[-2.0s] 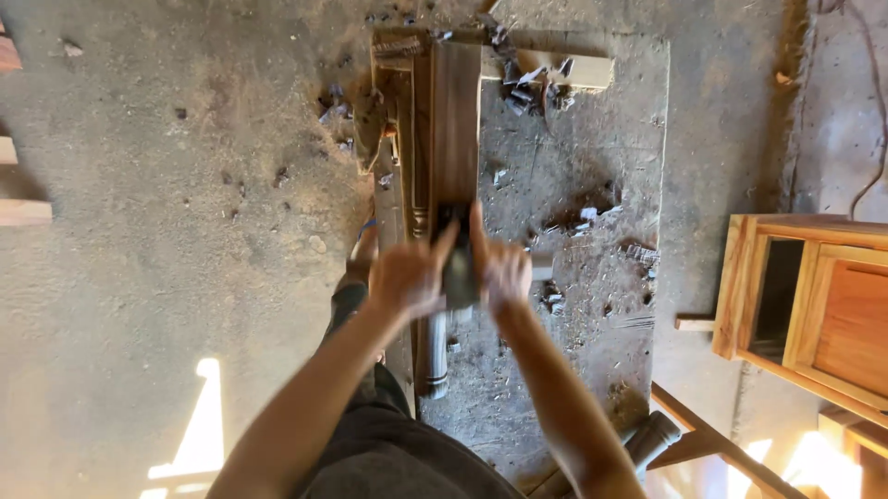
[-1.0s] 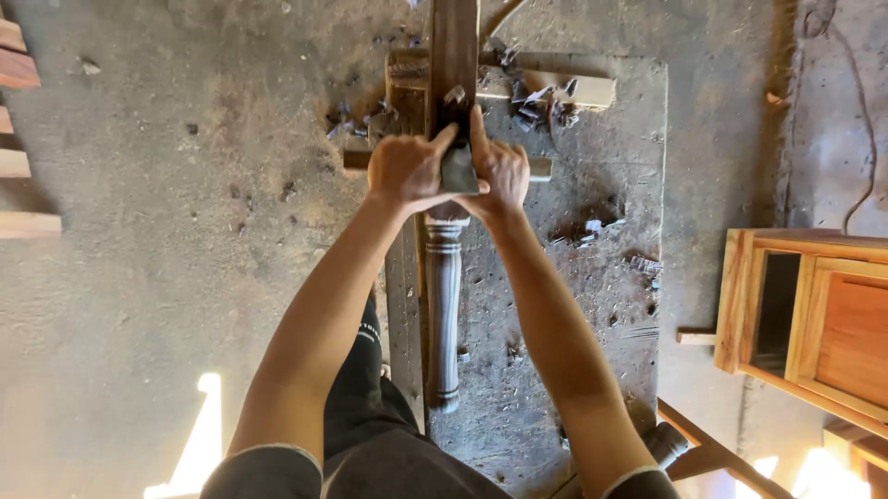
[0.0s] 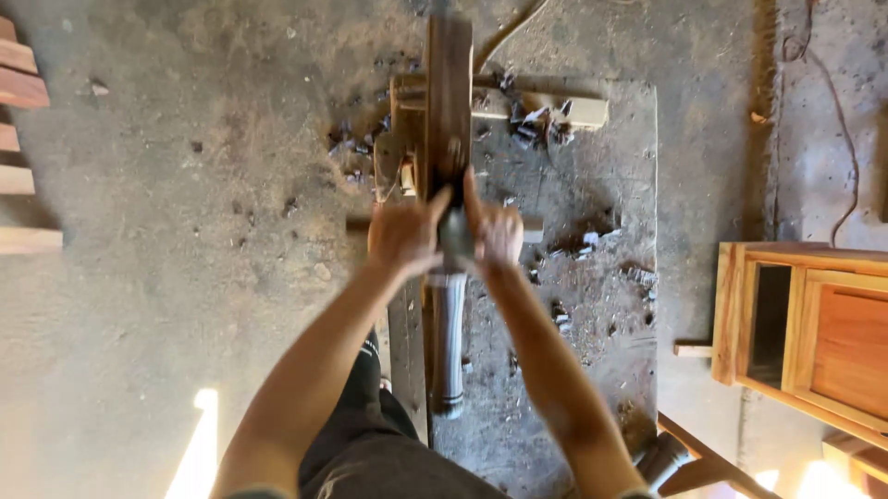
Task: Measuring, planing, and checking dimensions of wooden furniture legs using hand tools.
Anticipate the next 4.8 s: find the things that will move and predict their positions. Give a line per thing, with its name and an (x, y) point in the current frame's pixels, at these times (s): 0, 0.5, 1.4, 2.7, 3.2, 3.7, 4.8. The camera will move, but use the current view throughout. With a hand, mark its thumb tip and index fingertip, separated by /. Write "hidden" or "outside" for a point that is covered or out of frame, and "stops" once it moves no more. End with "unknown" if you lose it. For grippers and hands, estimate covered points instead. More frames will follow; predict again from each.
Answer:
wooden hand plane with crossbar handle: (448, 155) (457, 88) (452, 165) (475, 107) (589, 349) (600, 346) (593, 337)
turned dark wooden furniture leg: (447, 284) (447, 284) (447, 284) (447, 284) (468, 274) (457, 274) (478, 261)
left hand: (447, 250)/(445, 193) (472, 188)/(453, 124) (453, 268)/(447, 212) (495, 199)/(468, 118) (476, 313)/(433, 264) (445, 324)/(422, 272) (463, 315)/(435, 273)
right hand: (454, 237)/(473, 169) (449, 164)/(481, 97) (458, 244)/(478, 183) (470, 167)/(503, 108) (543, 414)/(602, 371) (551, 418)/(605, 372) (541, 411)/(606, 360)

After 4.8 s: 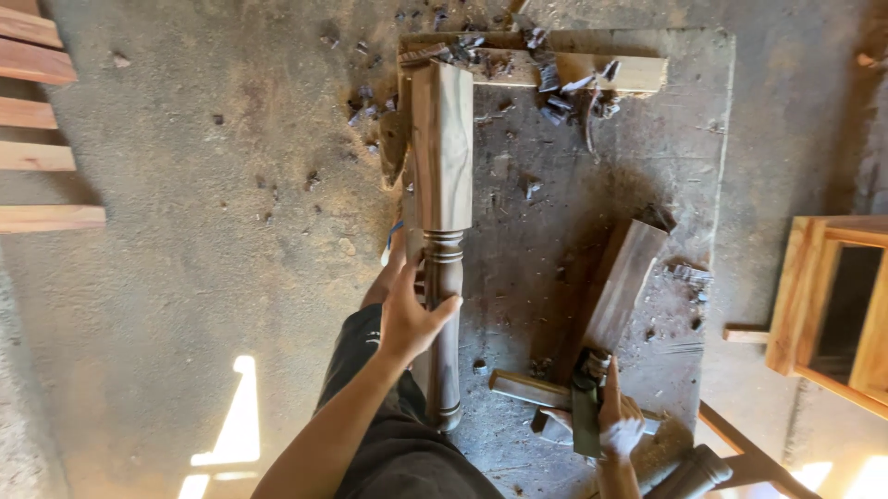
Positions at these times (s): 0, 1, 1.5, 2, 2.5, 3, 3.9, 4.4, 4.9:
wooden hand plane with crossbar handle: (608, 330) (473, 86) (468, 94) (461, 121) (461, 83) (478, 122) (614, 265) (630, 298) (629, 299)
turned dark wooden furniture leg: (444, 247) (429, 216) (429, 216) (429, 216) (429, 216) (429, 216) (484, 242) (454, 255) (451, 260)
left hand: (460, 298)/(434, 252) (490, 199)/(470, 128) (470, 210)/(459, 143) (458, 228)/(456, 159) (472, 197)/(454, 121) (473, 240)/(471, 159) (487, 311)/(450, 268) (452, 334)/(453, 306) (459, 339)/(448, 310)
right hand: (543, 403)/(620, 356) (494, 172)/(512, 91) (484, 192)/(497, 103) (482, 199)/(490, 122) (475, 179)/(490, 88) (494, 216)/(509, 133) (566, 336)/(617, 296) (622, 363)/(646, 326) (630, 370)/(646, 328)

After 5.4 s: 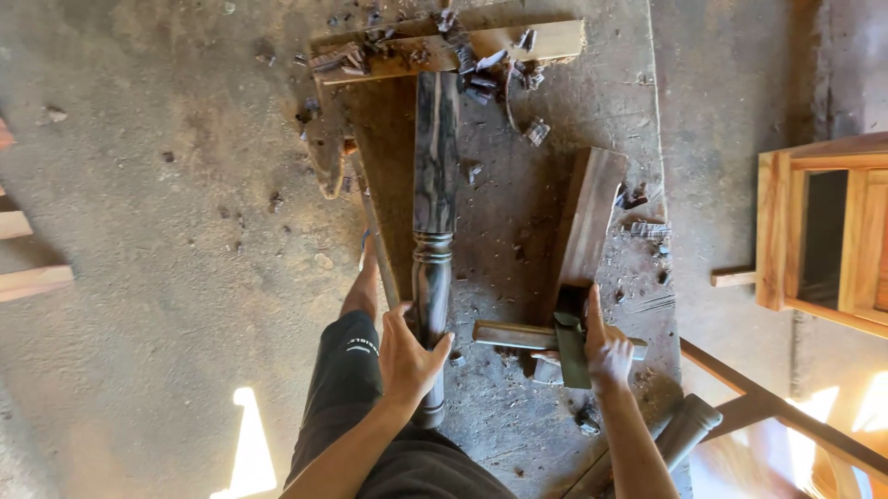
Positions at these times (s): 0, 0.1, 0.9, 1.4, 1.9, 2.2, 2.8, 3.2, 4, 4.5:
wooden hand plane with crossbar handle: (580, 266) (580, 264) (568, 259) (549, 265) (362, 177) (342, 181) (335, 86) (330, 185) (347, 72) (360, 70)
turned dark wooden furniture leg: (433, 252) (434, 249) (429, 245) (407, 242) (389, 329) stops
left hand: (451, 335)/(409, 304) (451, 334)/(409, 302) (452, 330)/(399, 292) (433, 326)/(389, 286) (359, 292)/(322, 232) (390, 275)/(370, 212) (387, 173)/(351, 111) (383, 288)/(367, 221) (404, 181)/(371, 114) (397, 184)/(374, 151)
right hand: (588, 324)/(601, 287) (598, 326)/(600, 287) (584, 320)/(598, 287) (524, 346)/(587, 287) (381, 276)/(427, 189) (418, 240)/(408, 187) (380, 172)/(401, 114) (413, 243)/(401, 197) (383, 172)/(404, 103) (398, 167)/(414, 107)

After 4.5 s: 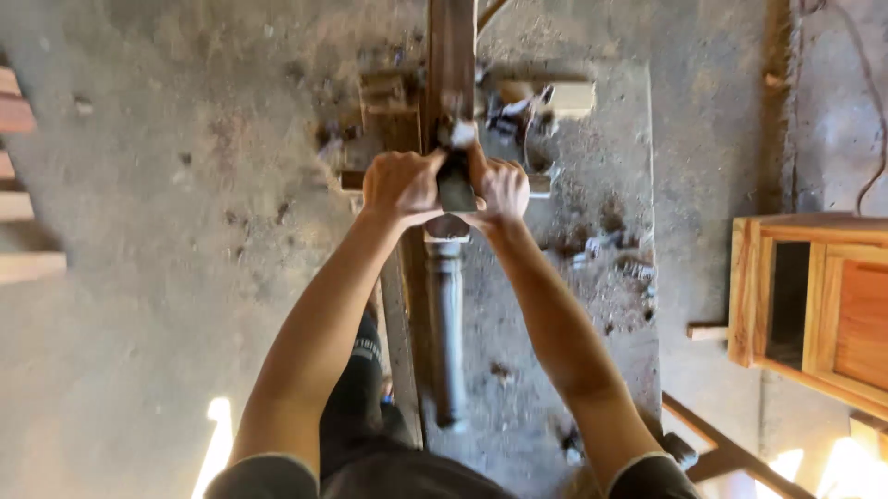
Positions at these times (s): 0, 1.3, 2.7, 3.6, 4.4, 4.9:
wooden hand plane with crossbar handle: (450, 111) (642, 418) (613, 427) stops
turned dark wooden furniture leg: (444, 263) (475, 326) (466, 469) outside outside outside
left hand: (456, 208)/(433, 175) (445, 334)/(461, 339) (386, 332)/(420, 319) (380, 467)/(433, 427) outside outside
right hand: (454, 190)/(478, 137) (573, 469)/(610, 457) outside outside outside outside

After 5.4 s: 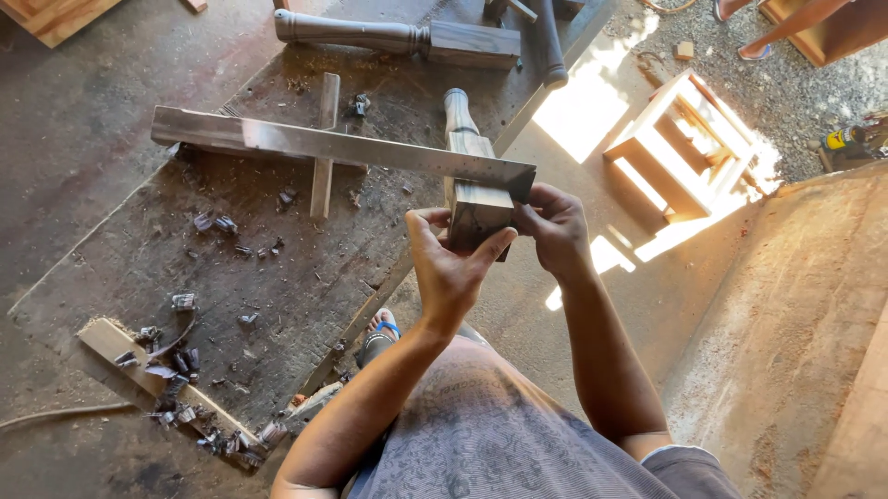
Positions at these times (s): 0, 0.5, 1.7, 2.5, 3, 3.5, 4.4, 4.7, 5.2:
wooden hand plane with crossbar handle: (261, 141) (261, 141) (261, 141) (261, 141) (261, 141) (261, 141) (342, 338) (310, 413) (297, 402)
turned dark wooden furniture leg: (469, 155) (480, 147) (491, 130) (411, 197) (363, 298) (364, 298) (390, 331) stops
metal try square: (409, 158) (442, 142) (584, 112) (531, 131) (453, 98) (392, 94) stops
left hand: (506, 233)/(457, 215) (517, 219)/(460, 191) (530, 195)/(476, 168) (386, 305)/(346, 285) (351, 375)/(323, 360) (414, 247)/(414, 247) (343, 312)/(336, 306) (378, 339)/(347, 378) (365, 332)/(329, 382)
right hand: (519, 202)/(511, 196) (526, 198)/(522, 187) (621, 193)/(618, 185) (599, 188)/(596, 183) (522, 107)/(520, 99) (453, 101)/(432, 72) (427, 285)/(336, 293) (374, 352)/(296, 387) (347, 352)/(283, 379)

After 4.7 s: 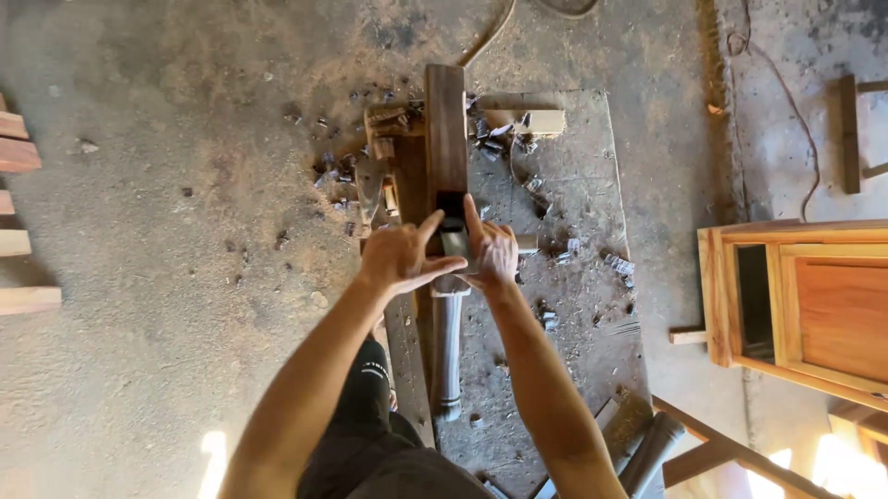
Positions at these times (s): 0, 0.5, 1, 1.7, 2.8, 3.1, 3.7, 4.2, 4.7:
wooden hand plane with crossbar handle: (447, 183) (450, 180) (524, 194) (581, 326) stops
turned dark wooden furniture leg: (447, 302) (447, 302) (447, 302) (469, 257) (487, 259) (533, 322) (541, 389) (551, 387) (552, 403)
left hand: (456, 278)/(432, 223) (450, 267)/(438, 209) (421, 269)/(399, 246) (466, 335)/(437, 285) (477, 295)/(461, 250) (483, 356)/(494, 311) (483, 410)/(500, 370) (492, 401)/(513, 364) (500, 425)/(515, 371)
right hand: (430, 259)/(472, 193) (446, 240)/(474, 188) (497, 270)/(545, 215) (588, 413)/(602, 350) (597, 368)/(629, 358) (554, 354)/(568, 323) (571, 390)/(588, 332) (511, 400)/(534, 356) (504, 418)/(518, 389)

